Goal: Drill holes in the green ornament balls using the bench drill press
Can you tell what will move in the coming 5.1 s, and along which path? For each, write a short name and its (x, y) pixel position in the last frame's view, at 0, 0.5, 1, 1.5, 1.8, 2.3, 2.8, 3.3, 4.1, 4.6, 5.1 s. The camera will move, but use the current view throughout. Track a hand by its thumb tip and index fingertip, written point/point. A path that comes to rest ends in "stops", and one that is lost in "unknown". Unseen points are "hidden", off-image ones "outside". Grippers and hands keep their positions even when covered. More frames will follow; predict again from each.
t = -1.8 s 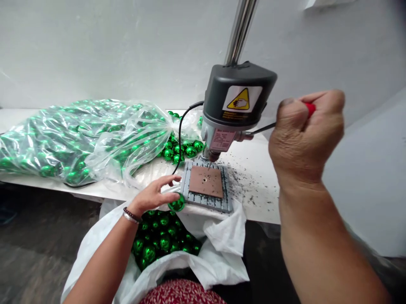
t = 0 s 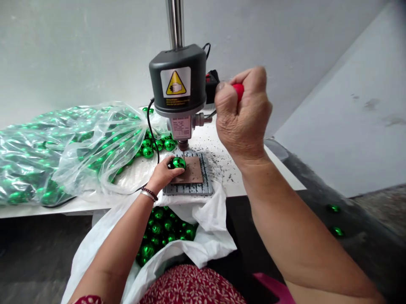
green ornament ball: (179, 164) (183, 164) (186, 165) (187, 164) (186, 165) (186, 165) (185, 166) (174, 177) hidden hidden hidden
green ornament ball: hidden hidden hidden hidden hidden hidden hidden hidden (149, 152) (160, 167) (176, 164)
drill press lever with red knob: (235, 93) (236, 95) (237, 97) (238, 115) (233, 123) (230, 139) (225, 153) (241, 97) (239, 104) stops
left hand: (183, 169)/(178, 159) (185, 169)/(182, 156) (190, 171)/(186, 156) (191, 172)/(186, 157) (191, 173)/(187, 158) (191, 172)/(187, 159) (191, 173)/(189, 162) (178, 188)/(178, 171) (153, 158)/(150, 148) (157, 164)/(161, 163) (179, 165)/(178, 159)
right hand: (220, 80)/(228, 90) (221, 84)/(230, 94) (223, 87)/(230, 96) (225, 109)/(232, 116) (226, 118)/(225, 125) (221, 132)/(220, 138) (217, 144)/(217, 147) (226, 91)/(227, 101) (222, 98)/(225, 106) (222, 97)/(227, 104) (222, 92)/(227, 101)

